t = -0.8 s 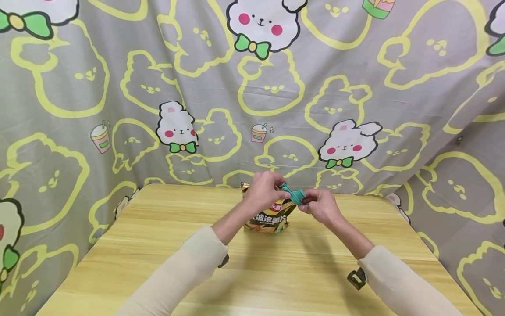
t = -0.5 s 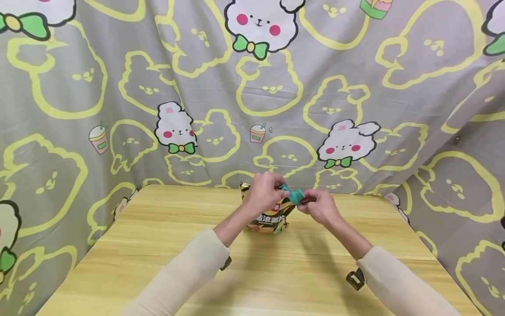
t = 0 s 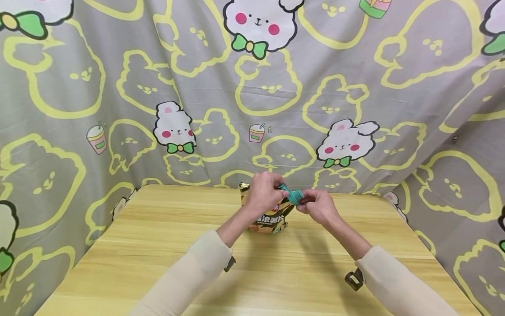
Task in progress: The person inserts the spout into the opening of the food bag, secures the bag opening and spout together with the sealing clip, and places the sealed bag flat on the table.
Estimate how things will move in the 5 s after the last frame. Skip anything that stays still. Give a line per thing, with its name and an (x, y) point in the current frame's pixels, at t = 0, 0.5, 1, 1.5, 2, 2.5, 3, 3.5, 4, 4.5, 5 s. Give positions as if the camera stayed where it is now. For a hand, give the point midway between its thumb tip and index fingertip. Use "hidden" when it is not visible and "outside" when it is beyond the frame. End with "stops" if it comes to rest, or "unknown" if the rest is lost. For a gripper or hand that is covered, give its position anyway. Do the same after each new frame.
left hand: (289, 192) (288, 192) (288, 191) (287, 190) (286, 189) (288, 190) (287, 188) (272, 181) (259, 181) (240, 188) (237, 205)
right hand: (298, 204) (297, 205) (287, 200) (288, 199) (288, 199) (288, 199) (289, 198) (293, 199) (297, 204) (299, 216) (291, 227)

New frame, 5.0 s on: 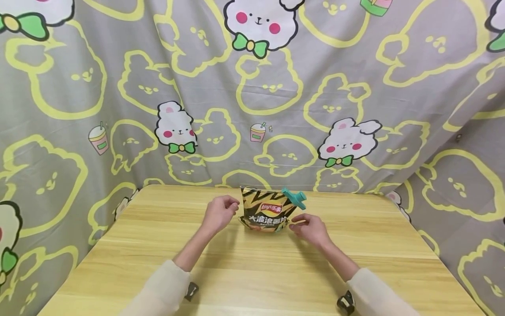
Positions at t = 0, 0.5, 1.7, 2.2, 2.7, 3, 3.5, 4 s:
teal sealing clip with spout: (295, 198) (295, 198) (296, 189) (296, 188) (297, 186) (298, 185) (297, 187) (295, 195)
left hand: (238, 205) (243, 218) (248, 220) (249, 220) (250, 221) (252, 222) (253, 225) (252, 229)

